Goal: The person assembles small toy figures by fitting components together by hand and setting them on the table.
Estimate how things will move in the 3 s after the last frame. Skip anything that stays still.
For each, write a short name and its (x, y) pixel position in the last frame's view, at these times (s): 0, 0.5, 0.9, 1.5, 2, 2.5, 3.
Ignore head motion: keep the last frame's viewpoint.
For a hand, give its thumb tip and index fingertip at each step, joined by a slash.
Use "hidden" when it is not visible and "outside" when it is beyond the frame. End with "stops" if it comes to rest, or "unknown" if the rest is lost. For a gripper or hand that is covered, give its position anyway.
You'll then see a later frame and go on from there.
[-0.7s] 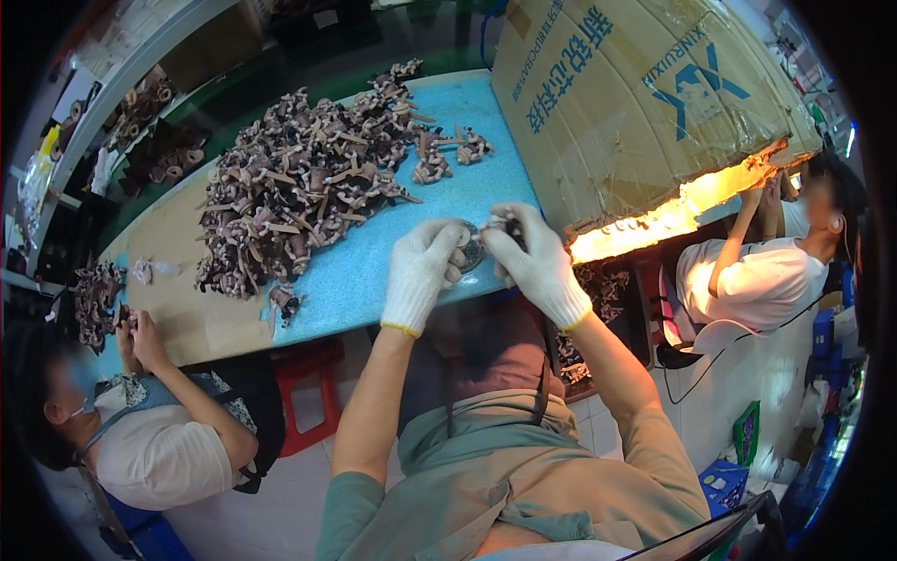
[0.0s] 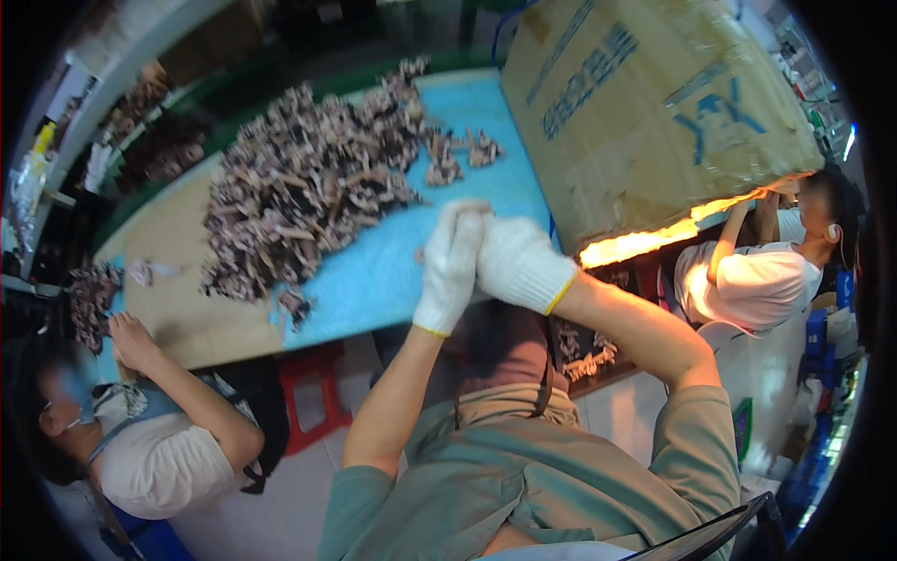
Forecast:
brown and black toy figure: (479, 234) (444, 235) hidden hidden hidden hidden hidden
brown and black toy figure: hidden hidden hidden hidden hidden (601, 330) (520, 303)
left hand: (474, 215)/(485, 207) (408, 223)/(415, 215) (362, 242)/(349, 222) (414, 254)/(407, 246) (463, 231)/(459, 228) (435, 279)/(435, 267) (507, 317)/(502, 285)
right hand: (481, 257)/(484, 247) (458, 252)/(460, 206) (595, 335)/(608, 328) (590, 333)/(606, 329) (593, 325)/(611, 314) (612, 320)/(613, 313) (528, 310)/(533, 272)

